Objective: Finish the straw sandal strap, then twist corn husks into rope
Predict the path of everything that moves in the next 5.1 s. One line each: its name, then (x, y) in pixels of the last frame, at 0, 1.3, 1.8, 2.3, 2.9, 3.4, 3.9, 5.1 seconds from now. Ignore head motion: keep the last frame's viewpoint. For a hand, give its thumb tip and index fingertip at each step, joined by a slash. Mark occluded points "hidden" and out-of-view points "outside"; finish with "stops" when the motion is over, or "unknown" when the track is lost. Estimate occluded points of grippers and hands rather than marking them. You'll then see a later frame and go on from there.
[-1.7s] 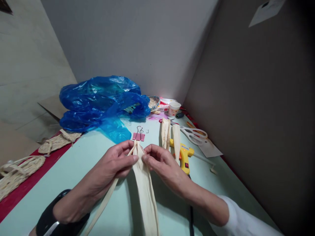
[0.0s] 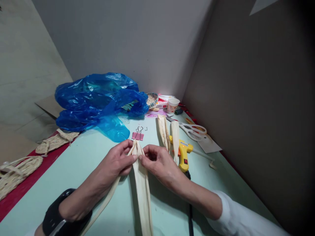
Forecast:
corn husk strands with pink binder clip: (139, 167) (137, 168) (137, 168) (136, 157) (128, 144) (114, 153) (114, 153) (122, 150)
left hand: (143, 155)/(140, 150) (144, 158)/(144, 150) (144, 157)/(141, 153) (138, 146)/(135, 151) (123, 137)/(123, 146) (115, 137)/(117, 137) (113, 134)/(118, 138) (126, 139)/(127, 145)
right hand: (140, 158)/(142, 162) (140, 160)/(144, 166) (140, 163)/(143, 165) (141, 153)/(145, 161) (144, 154)/(147, 164) (132, 201)/(127, 196) (146, 161)/(145, 151) (130, 146)/(128, 146)

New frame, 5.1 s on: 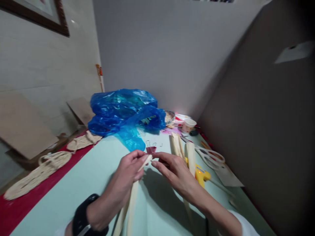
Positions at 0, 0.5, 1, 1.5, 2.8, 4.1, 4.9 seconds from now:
corn husk strands with pink binder clip: (145, 164) (154, 160) (152, 160) (152, 161) (156, 156) (153, 169) (152, 163)
left hand: (151, 154)/(150, 160) (156, 159)/(151, 157) (154, 161)/(152, 164) (155, 161)/(153, 164) (156, 171)/(162, 162) (158, 158)/(157, 158) (157, 160)/(156, 159)
right hand: (154, 161)/(150, 161) (155, 160)/(156, 169) (158, 159)/(161, 171) (158, 161)/(156, 172) (159, 156)/(151, 159) (157, 162)/(152, 166) (147, 189)/(144, 184)

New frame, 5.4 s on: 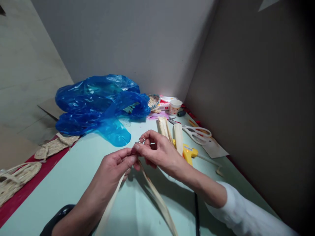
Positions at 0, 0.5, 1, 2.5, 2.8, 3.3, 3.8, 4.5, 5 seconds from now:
corn husk strands with pink binder clip: (138, 161) (133, 158) (131, 156) (138, 148) (138, 152) (136, 156) (134, 155) (128, 157) (125, 159)
left hand: (140, 154)/(140, 161) (135, 151)/(132, 157) (132, 149)/(128, 159) (137, 160)/(143, 153) (138, 169)/(149, 156) (137, 148)/(142, 146) (136, 149)/(138, 148) (133, 146)/(126, 157) (131, 146)/(131, 148)
right hand: (136, 145)/(141, 145) (128, 159)/(130, 159) (126, 159)/(134, 160) (140, 145)/(142, 159) (141, 144)/(137, 153) (135, 151)/(134, 164) (135, 157)/(138, 150) (138, 158)/(135, 164) (126, 176)/(130, 183)

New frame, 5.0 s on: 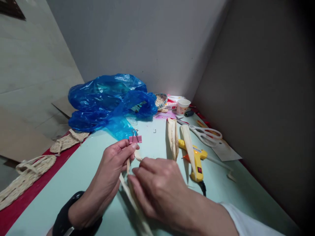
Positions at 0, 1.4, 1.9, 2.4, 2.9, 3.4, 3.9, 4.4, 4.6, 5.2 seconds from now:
corn husk strands with pink binder clip: (133, 157) (142, 152) (139, 149) (143, 146) (145, 146) (146, 156) (140, 158) (137, 158) (138, 157) (149, 160)
left hand: (139, 144)/(138, 147) (141, 152)/(141, 139) (139, 150)/(139, 136) (140, 152)/(144, 153) (145, 162)/(149, 162) (146, 145)/(147, 140) (144, 146)/(143, 148) (143, 147)/(141, 148) (143, 149)/(142, 151) (150, 156)/(148, 154)
right hand: (135, 174)/(138, 181) (145, 154)/(144, 159) (141, 151)/(139, 160) (146, 142)/(143, 153) (146, 143)/(142, 154) (144, 148)/(141, 162) (144, 153)/(141, 158) (141, 173)/(137, 177) (135, 181)/(134, 184) (147, 141)/(152, 134)

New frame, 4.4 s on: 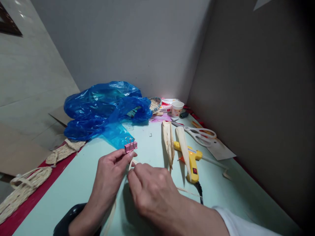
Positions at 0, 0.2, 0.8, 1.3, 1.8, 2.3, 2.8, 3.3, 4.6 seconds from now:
corn husk strands with pink binder clip: (131, 163) (133, 162) (143, 165) (142, 163) (135, 160) (145, 149) (145, 152) (146, 150) (147, 160)
left hand: (137, 152)/(136, 153) (138, 154)/(137, 156) (144, 161)/(143, 159) (142, 160)/(141, 157) (142, 161)/(136, 156) (153, 152)/(147, 149) (143, 152)/(138, 148) (142, 155)/(146, 163) (149, 143)/(147, 151)
right hand: (136, 179)/(132, 183) (130, 187)/(130, 191) (139, 146)/(145, 139) (142, 141)/(151, 135) (128, 173)/(135, 157) (145, 150)/(145, 154) (144, 156)/(143, 165) (148, 149)/(144, 160) (147, 157)/(146, 166)

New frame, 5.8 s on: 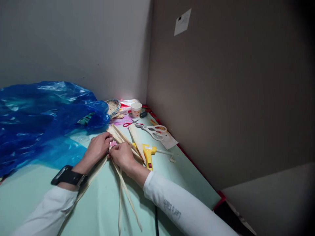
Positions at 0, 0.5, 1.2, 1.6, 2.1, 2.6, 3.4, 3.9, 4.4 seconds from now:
corn husk strands with pink binder clip: (111, 157) (104, 158) (102, 172) (99, 175) (100, 175) (102, 176) (112, 156) (112, 158) (112, 162)
bunch of wide corn husks: (122, 139) (122, 139) (122, 139) (124, 142) (156, 117) (145, 138) stops
right hand: (112, 154)/(106, 156) (106, 155)/(99, 161) (108, 180)/(98, 177) (140, 158)/(142, 149) (173, 134)/(171, 133) (153, 149)/(152, 149) (111, 138)/(111, 140) (113, 141)/(111, 144) (116, 156)/(117, 156)

